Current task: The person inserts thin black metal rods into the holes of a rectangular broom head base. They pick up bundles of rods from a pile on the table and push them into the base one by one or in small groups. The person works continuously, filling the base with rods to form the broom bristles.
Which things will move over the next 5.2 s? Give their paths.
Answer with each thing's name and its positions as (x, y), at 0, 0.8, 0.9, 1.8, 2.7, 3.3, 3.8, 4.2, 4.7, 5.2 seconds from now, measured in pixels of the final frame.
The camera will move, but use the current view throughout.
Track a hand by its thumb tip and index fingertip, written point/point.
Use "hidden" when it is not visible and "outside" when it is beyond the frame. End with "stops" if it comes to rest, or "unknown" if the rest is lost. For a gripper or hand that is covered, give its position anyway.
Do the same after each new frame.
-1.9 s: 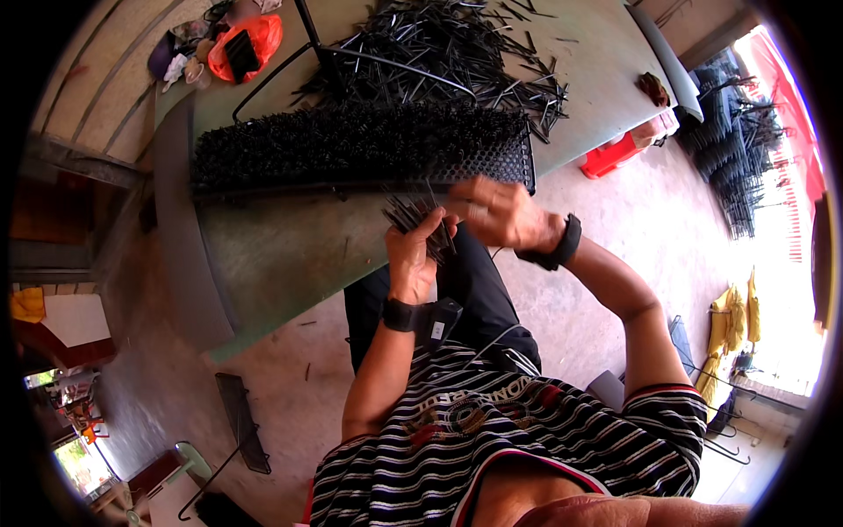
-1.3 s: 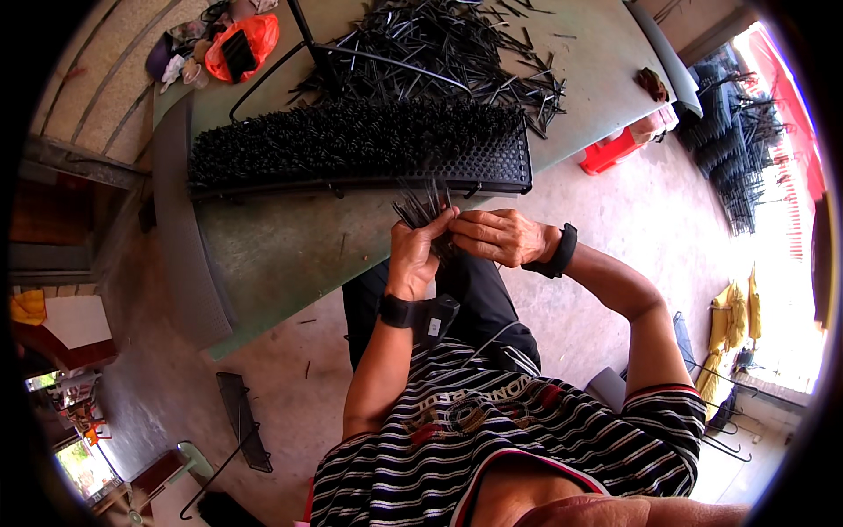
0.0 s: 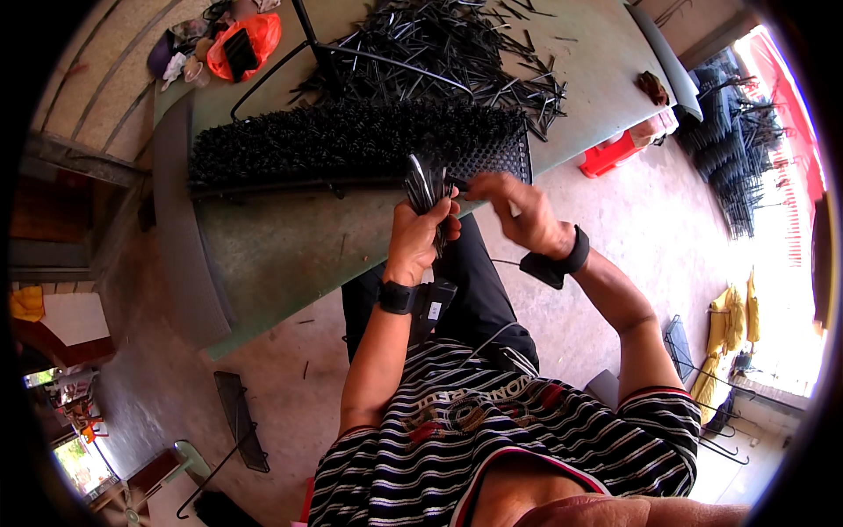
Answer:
bundle of thin black rods: (428, 198) (421, 210) (425, 214) (416, 221) (416, 225) (422, 227) stops
left hand: (450, 199)/(454, 192) (442, 207)/(444, 202) (450, 205)/(448, 198) (432, 214)/(430, 205) (430, 216)/(429, 207) (438, 215)/(436, 204) stops
right hand: (492, 200)/(475, 187) (517, 179)/(506, 168) (482, 234)/(464, 217) (462, 151)/(461, 142) (450, 153)/(455, 142) (462, 163)/(462, 156) (466, 146)/(468, 136) (450, 174)/(459, 168) (471, 146)/(471, 136) (462, 152)/(461, 139)

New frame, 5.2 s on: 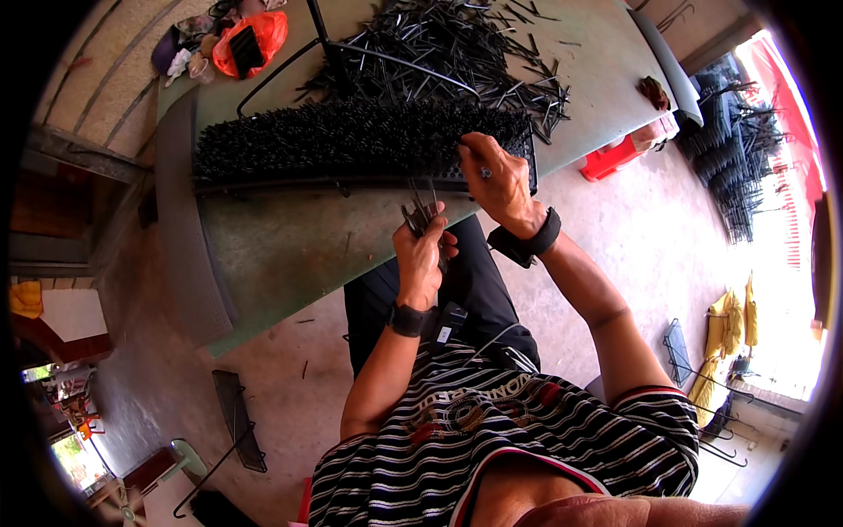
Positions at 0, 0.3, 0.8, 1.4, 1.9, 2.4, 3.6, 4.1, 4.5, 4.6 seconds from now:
bundle of thin black rods: (427, 224) (428, 226) (447, 223) (439, 223) (449, 226) (450, 227) (438, 232) (457, 224) (443, 222) (443, 223)
left hand: (441, 215)/(441, 205) (443, 218)/(445, 207) (460, 215)/(458, 200) (452, 216)/(450, 205) (462, 219)/(462, 208) (464, 218)/(461, 209) (444, 214)/(445, 209) (466, 216)/(466, 203) (449, 217)/(452, 206) (447, 216)/(450, 205)
right hand: (466, 153)/(466, 139) (460, 166)/(456, 157) (499, 140)/(506, 124) (470, 164)/(473, 152) (505, 136)/(510, 126) (479, 150)/(486, 151) (489, 171)/(476, 151) (490, 206)/(492, 188) (485, 155)/(489, 142) (476, 159)/(473, 150)

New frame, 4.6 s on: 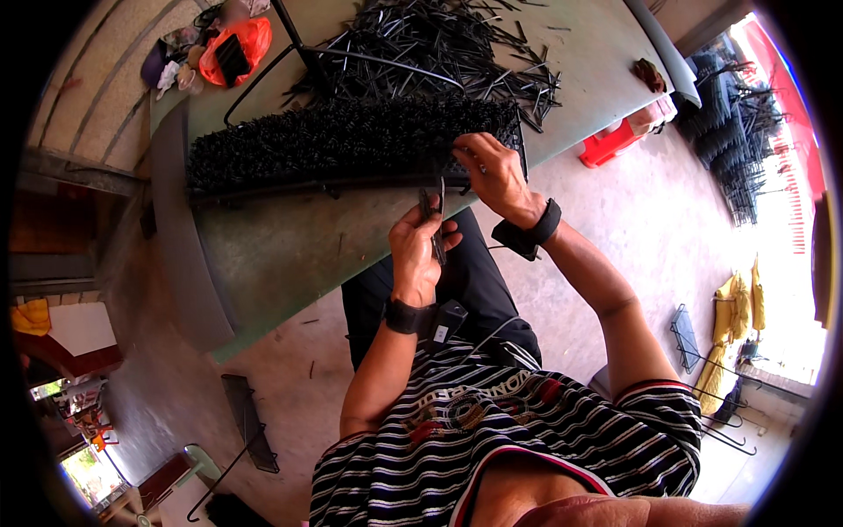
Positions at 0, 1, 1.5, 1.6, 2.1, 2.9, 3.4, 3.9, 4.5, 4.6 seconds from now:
right hand: (462, 153)/(459, 144) (459, 159)/(457, 148) (459, 182)/(461, 178) (488, 148)/(487, 142) (487, 128)/(492, 120) (472, 229)/(463, 218) (464, 188)/(466, 188) (454, 183)/(455, 168) (474, 142)/(479, 130) (471, 146)/(476, 135)

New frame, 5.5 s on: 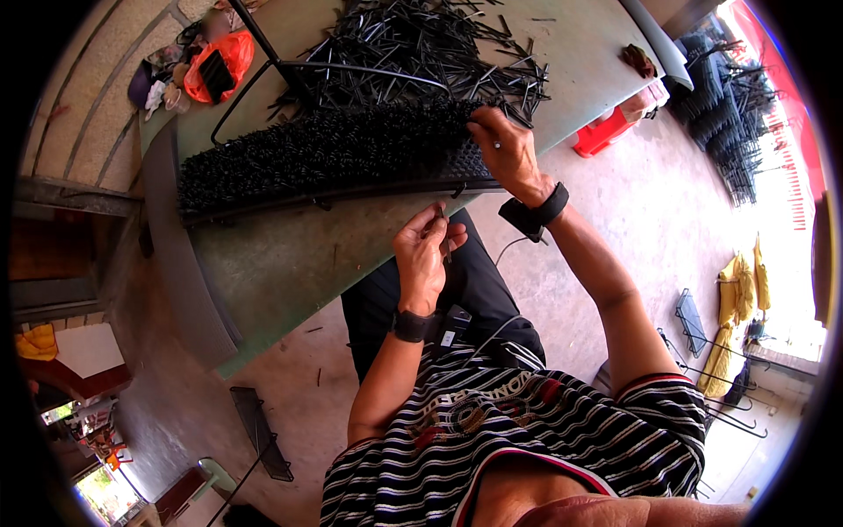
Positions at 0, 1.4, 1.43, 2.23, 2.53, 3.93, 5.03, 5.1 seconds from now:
left hand: (442, 217)/(444, 204) (435, 226)/(428, 209) (436, 225)/(428, 209) (362, 232)/(360, 231) (363, 237)/(361, 234) (360, 233)/(360, 230) (471, 104)/(470, 90) (475, 98)/(473, 83)
right hand: (474, 126)/(477, 118) (436, 166)/(433, 159) (436, 167)/(433, 160) (488, 47)/(510, 31) (451, 49)/(478, 30) (502, 80)/(498, 65) (494, 72)/(489, 60) (495, 68)/(490, 58)

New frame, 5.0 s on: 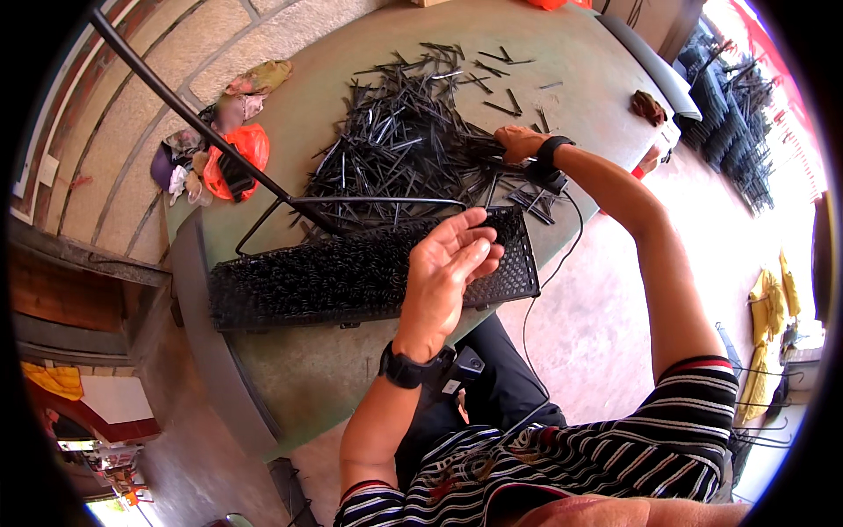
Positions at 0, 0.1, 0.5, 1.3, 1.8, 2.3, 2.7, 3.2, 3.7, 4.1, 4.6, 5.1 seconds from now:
bundle of thin black rods: (490, 149) (488, 146) (470, 118) (429, 119) (417, 124) (353, 250) (319, 333) (339, 348) (327, 364) (326, 401) (338, 401) (428, 369)
left hand: (484, 239)/(483, 215) (488, 231)/(486, 205) (476, 108)/(480, 127) (398, 99)/(401, 104) (405, 98)/(408, 104) (394, 236)/(382, 233) (341, 337)/(334, 335) (354, 348)/(336, 341) (343, 353)/(329, 346) (330, 391)/(331, 383) (346, 391)/(347, 380) (453, 377)/(454, 357)
right hand: (507, 158)/(501, 144) (508, 154)/(501, 142) (488, 124)/(486, 110) (467, 122)/(466, 114) (499, 137)/(507, 126) (511, 338)/(505, 309) (336, 388)/(339, 310) (321, 368)/(319, 343) (324, 373)/(321, 347) (339, 355)/(320, 349) (355, 376)/(358, 375) (453, 327)/(460, 329)

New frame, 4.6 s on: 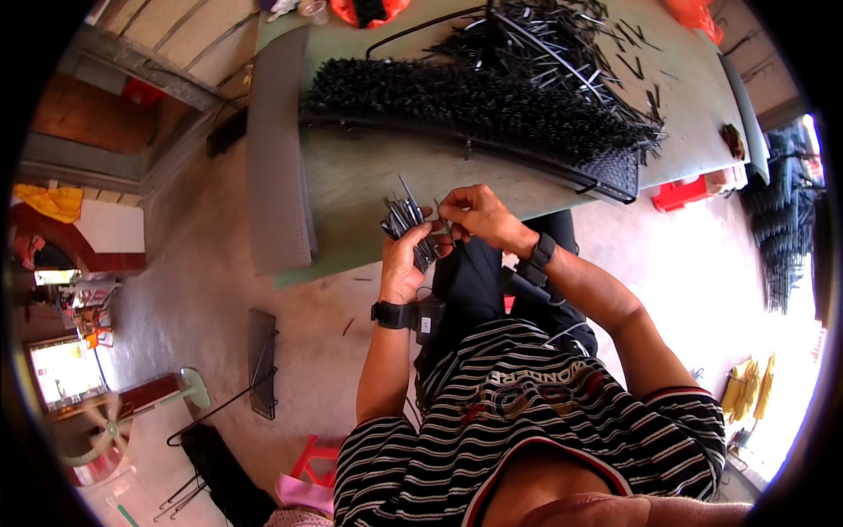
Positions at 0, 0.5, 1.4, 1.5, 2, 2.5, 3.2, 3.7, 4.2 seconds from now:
bundle of thin black rods: (410, 231) (532, 218) (584, 198) (581, 199) (596, 201) (583, 198) stops
left hand: (427, 220)/(428, 211) (553, 235)/(555, 219) (601, 200)/(599, 190) (599, 199)/(596, 189) (616, 213)/(613, 205) (602, 208)/(598, 197) stops
right hand: (444, 207)/(444, 209) (570, 188)/(565, 199) (615, 233)/(621, 223) (605, 239)/(614, 225) (622, 193)/(615, 199) (653, 144)/(659, 137) (616, 175)/(617, 174) (653, 145)/(663, 140) (635, 153)/(638, 151)

